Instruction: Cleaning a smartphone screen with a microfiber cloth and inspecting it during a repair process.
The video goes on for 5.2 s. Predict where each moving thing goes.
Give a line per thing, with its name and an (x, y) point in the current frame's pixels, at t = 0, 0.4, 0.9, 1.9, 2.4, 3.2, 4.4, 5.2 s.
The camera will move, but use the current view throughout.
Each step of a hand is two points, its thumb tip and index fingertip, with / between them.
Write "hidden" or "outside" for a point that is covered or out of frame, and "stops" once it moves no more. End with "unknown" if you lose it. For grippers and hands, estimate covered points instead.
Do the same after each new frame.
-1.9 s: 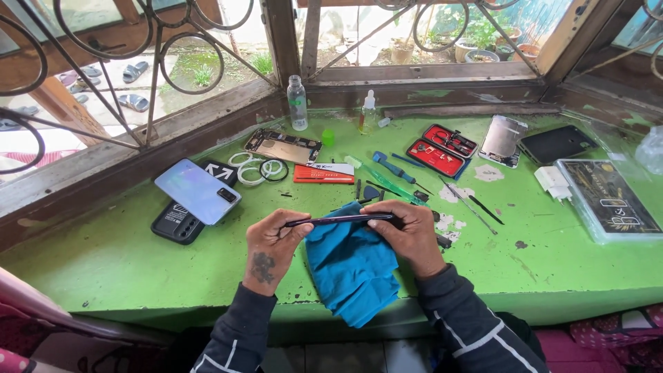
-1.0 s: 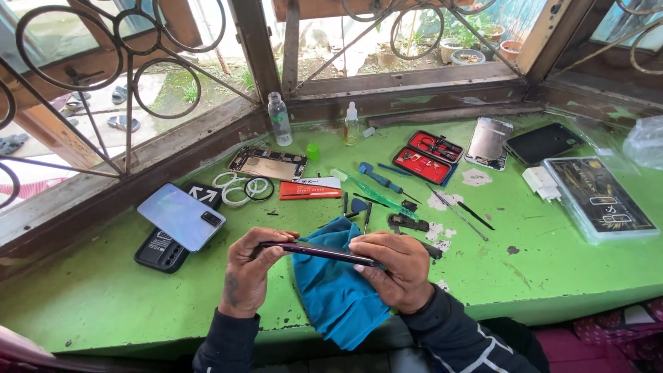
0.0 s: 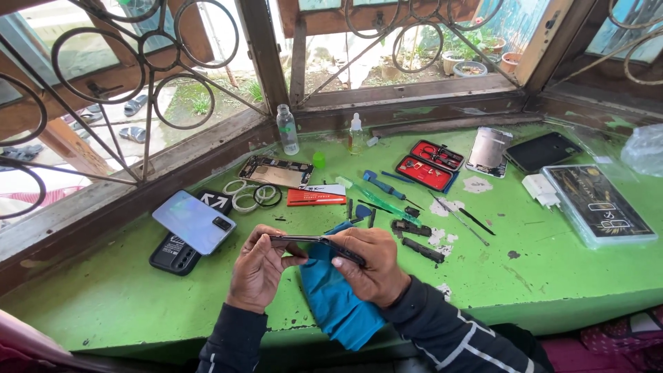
black smartphone: (314, 243) (311, 239) (320, 228) (318, 218) (306, 229) (302, 219) (323, 226) (321, 223)
left hand: (267, 237)/(278, 238) (267, 234)/(274, 235) (282, 235)/(282, 234) (311, 232)/(319, 217) (294, 206)/(296, 205) (275, 218)/(276, 221) (276, 228)/(280, 221) (279, 225)/(280, 223)
right hand: (336, 260)/(324, 238) (318, 252)/(330, 259) (328, 235)/(329, 235) (323, 239)/(329, 258) (323, 245)/(330, 262) (337, 228)/(339, 242) (357, 208)/(355, 199) (351, 221)/(352, 211)

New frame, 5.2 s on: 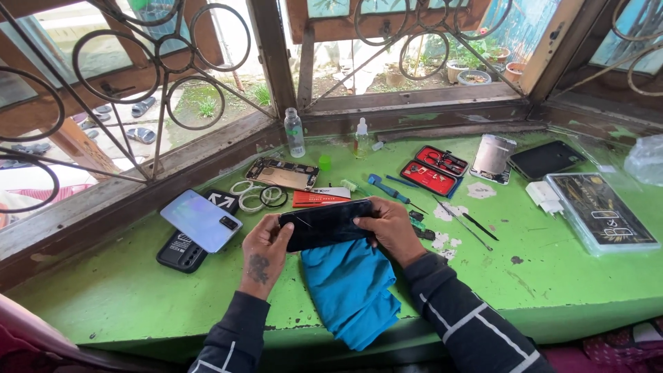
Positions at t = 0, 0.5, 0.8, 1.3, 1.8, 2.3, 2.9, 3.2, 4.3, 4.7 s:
black smartphone: (325, 225) (326, 226) (327, 224) (323, 223) (318, 205) (320, 205) (316, 217) (319, 216) (324, 201) (313, 198)
left hand: (283, 226)/(285, 224) (287, 229)/(284, 227) (289, 228)/(286, 226) (285, 227)/(284, 220) (284, 211)/(282, 203) (287, 216)/(284, 207) (303, 222)/(296, 215) (302, 221)/(296, 216) (303, 214)/(303, 214) (295, 210)/(294, 210)
right hand: (355, 223)/(356, 214) (354, 223)/(354, 214) (356, 222)/(355, 214) (354, 216)/(354, 201) (349, 194)/(350, 182) (348, 191)/(348, 176) (341, 198)/(340, 182) (338, 197)/(341, 182) (336, 194)/(338, 207) (347, 189)/(342, 195)

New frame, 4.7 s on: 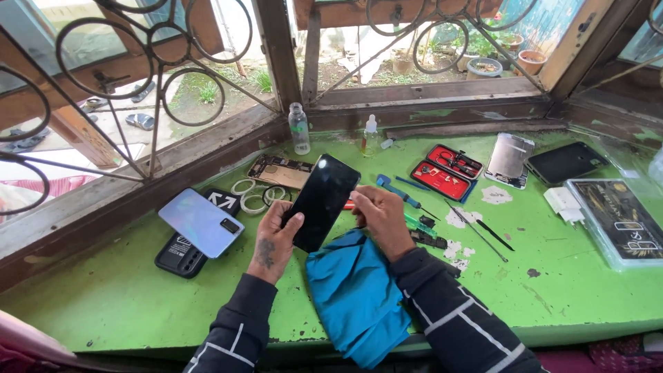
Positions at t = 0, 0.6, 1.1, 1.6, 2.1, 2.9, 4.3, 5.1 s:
black smartphone: (321, 203) (306, 196) (308, 206) (311, 219) (320, 206) (314, 227) (321, 223) (316, 212)
blue microfiber cloth: (356, 295) (350, 287) (362, 223) (338, 205) (328, 221) (345, 207) (372, 220) (359, 215)
left hand: (301, 215)/(300, 215) (292, 213)/(288, 213) (297, 222)/(295, 212) (308, 228)/(307, 197) (307, 232)/(304, 196) (312, 245)/(313, 202) (311, 231)/(308, 202) (301, 223)/(298, 198)
right hand: (357, 194)/(352, 200) (337, 317)/(318, 273) (365, 233)/(361, 206) (338, 219)/(318, 185) (335, 243)/(303, 214) (347, 224)/(323, 195) (370, 208)/(363, 196) (359, 186)/(360, 193)

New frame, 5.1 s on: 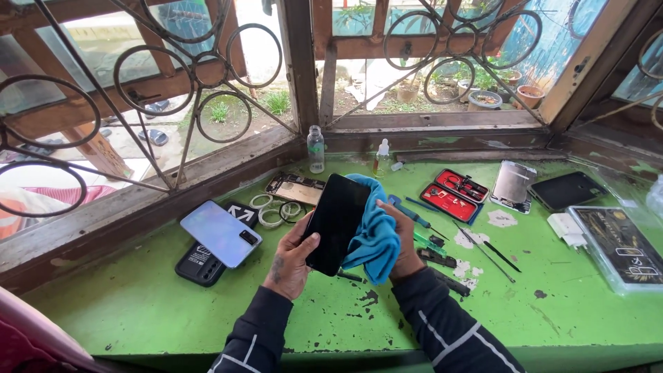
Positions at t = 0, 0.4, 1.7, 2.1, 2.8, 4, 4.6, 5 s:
black smartphone: (335, 225) (338, 224) (351, 218) (350, 231) (339, 216) (315, 210) (341, 214) (349, 246)
blue microfiber cloth: (373, 230) (368, 241) (362, 243) (378, 224) (350, 259) (359, 256) (384, 237) (393, 242)
left hand: (320, 235)/(317, 211) (322, 237)/(318, 211) (338, 243)/(333, 214) (343, 249)/(340, 217) (324, 233)/(320, 208) (283, 195)/(281, 185) (319, 213)/(314, 203) (331, 241)/(348, 239)
right hand: (375, 202)/(376, 209) (366, 205)/(364, 204) (360, 217)/(366, 207) (388, 201)/(384, 192) (344, 232)/(346, 222) (352, 230)/(353, 219) (375, 220)/(382, 202) (385, 229)/(377, 208)

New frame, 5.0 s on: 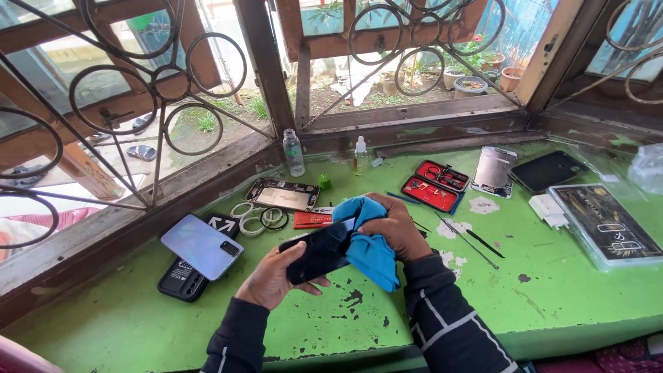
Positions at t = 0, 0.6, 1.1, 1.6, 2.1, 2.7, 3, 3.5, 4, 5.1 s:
black smartphone: (325, 250) (317, 231) (310, 218) (310, 230) (312, 224) (307, 223) (300, 223) (304, 230) (306, 224) (314, 235)
blue microfiber cloth: (370, 241) (378, 209) (317, 237) (336, 227) (315, 236) (309, 242) (321, 231) (343, 220) (314, 238) (347, 218)
left hand: (304, 247)/(325, 243) (294, 237)/(311, 229) (274, 227)/(304, 225) (277, 229)/(314, 220) (259, 229)/(303, 223) (259, 228)/(292, 224) (262, 228)/(281, 230) (270, 231)/(289, 224) (263, 229)/(287, 218) (286, 236)/(306, 223)
right hand: (360, 229)/(352, 208) (384, 195)/(393, 185) (288, 269)/(284, 230) (332, 219)/(341, 190) (293, 266)/(279, 241) (298, 284)/(276, 271) (315, 267)/(293, 254) (347, 229)/(333, 207) (298, 288)/(278, 273) (352, 221)/(339, 198)

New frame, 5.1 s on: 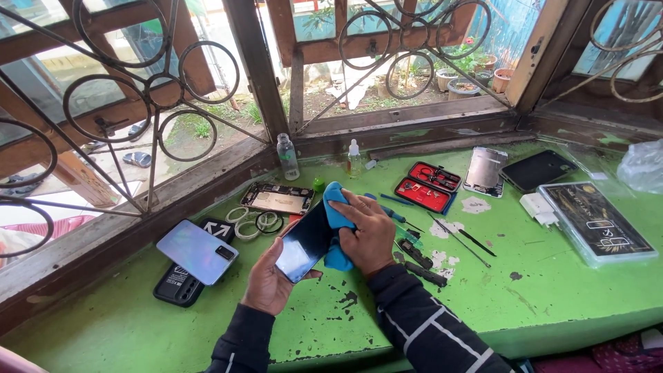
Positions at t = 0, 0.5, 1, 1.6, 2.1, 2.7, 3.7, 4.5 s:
black smartphone: (309, 238) (309, 243) (312, 233) (310, 230) (307, 241) (308, 237) (314, 230) (330, 210)
blue microfiber cloth: (341, 221) (340, 220) (320, 232) (314, 239) (339, 222) (320, 231) (354, 243) (341, 251)
left hand: (280, 240)/(301, 226) (281, 237)/(301, 227) (265, 233)/(291, 222) (263, 232)/(289, 220) (275, 235)/(295, 227) (273, 235)/(290, 227) (290, 239)/(294, 223) (311, 227)/(301, 217)
right hand: (346, 224)/(333, 201) (336, 232)/(319, 204) (306, 272)/(281, 263) (307, 284)/(285, 279) (338, 238)/(317, 223) (306, 267)/(285, 258) (362, 203)/(367, 214) (327, 230)/(337, 218)

